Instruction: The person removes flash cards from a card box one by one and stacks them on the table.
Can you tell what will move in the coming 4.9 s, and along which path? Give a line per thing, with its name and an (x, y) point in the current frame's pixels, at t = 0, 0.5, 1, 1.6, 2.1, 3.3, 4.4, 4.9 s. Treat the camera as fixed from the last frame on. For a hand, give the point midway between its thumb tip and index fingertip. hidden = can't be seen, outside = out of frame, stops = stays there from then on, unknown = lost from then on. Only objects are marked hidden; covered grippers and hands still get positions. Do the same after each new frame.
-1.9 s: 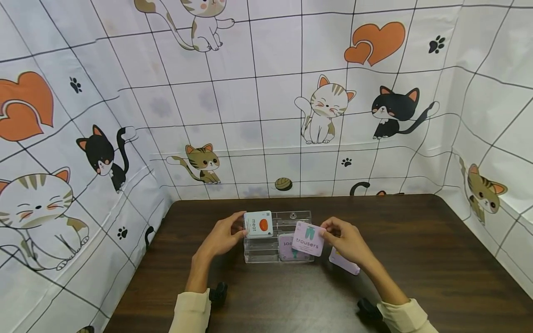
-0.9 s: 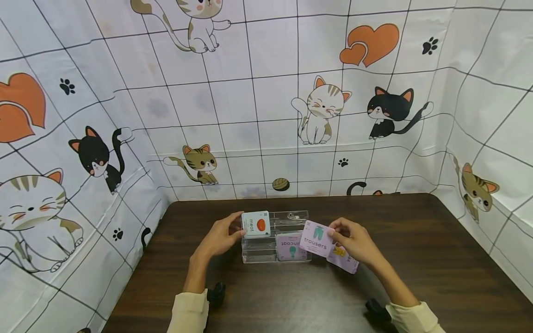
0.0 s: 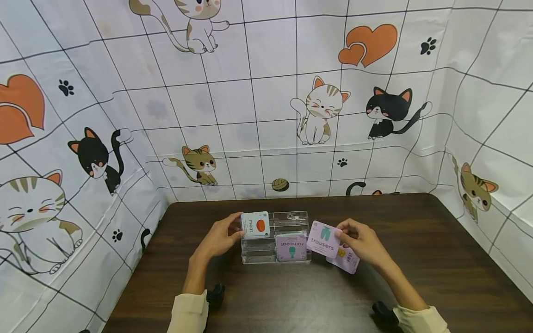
pink trousers flash card: (324, 240) (330, 241) (335, 241) (344, 244) (346, 243) (346, 249) (345, 254) (342, 258)
right hand: (338, 233) (343, 234) (348, 235) (358, 237) (361, 237) (359, 243) (359, 241) (351, 241)

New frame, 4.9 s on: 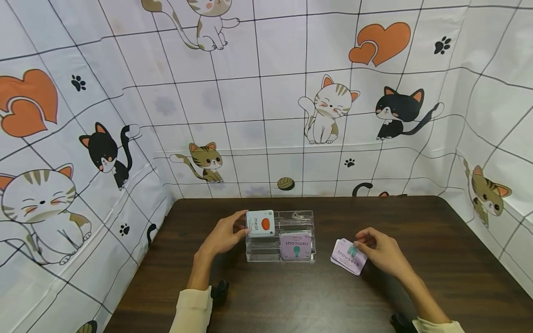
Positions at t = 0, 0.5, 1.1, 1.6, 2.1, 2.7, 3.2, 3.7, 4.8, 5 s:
right hand: (357, 242) (349, 240) (341, 239) (334, 239) (328, 240) (320, 241) (314, 240) (311, 240) stops

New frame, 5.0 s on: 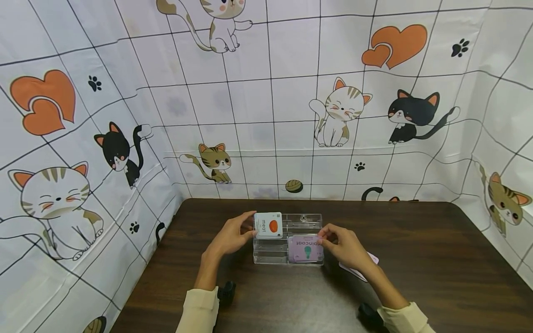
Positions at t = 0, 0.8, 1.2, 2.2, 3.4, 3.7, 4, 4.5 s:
pink raincoat flash card: (307, 247) (309, 243) (311, 242) (322, 241) (336, 242) (338, 243) (344, 245) (351, 247)
right hand: (321, 240) (324, 237) (327, 237) (339, 237) (352, 237) (355, 239) (360, 241) (367, 242)

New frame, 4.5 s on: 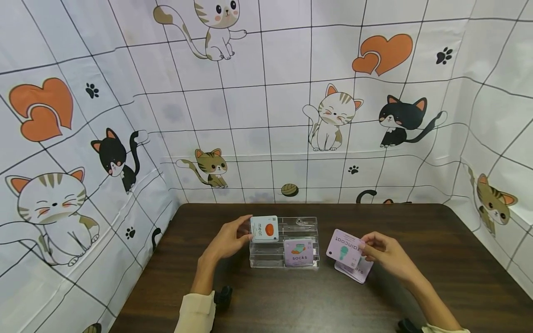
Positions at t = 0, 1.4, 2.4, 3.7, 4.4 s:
pink raincoat flash card: (346, 249) (355, 253) (355, 257) (352, 264) (352, 264)
right hand: (361, 244) (372, 248) (372, 252) (364, 248) (351, 246)

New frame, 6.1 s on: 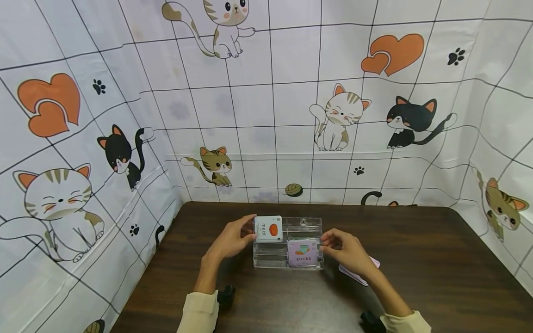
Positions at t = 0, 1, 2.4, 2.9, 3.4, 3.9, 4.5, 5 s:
pink socks flash card: (303, 253) (303, 253) (304, 251) (307, 247) (310, 242) (314, 238) (320, 238) (327, 239)
right hand: (322, 245) (317, 245) (315, 244) (318, 240) (322, 236) (326, 231) (332, 231) (340, 232)

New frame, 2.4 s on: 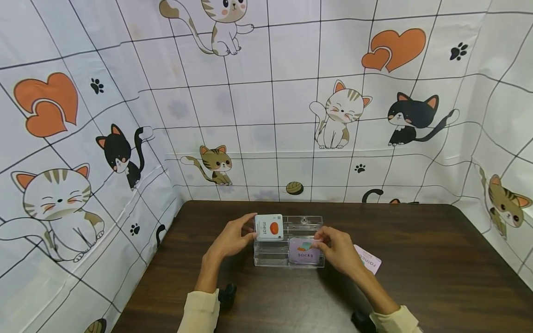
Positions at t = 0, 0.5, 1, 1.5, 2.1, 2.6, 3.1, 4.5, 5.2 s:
pink socks flash card: (305, 250) (308, 245) (311, 240) (314, 236) (320, 237) (328, 238) (335, 240) (354, 242) (358, 244)
right hand: (316, 243) (319, 238) (323, 234) (327, 230) (333, 229) (341, 231) (346, 232) (365, 235) (371, 237)

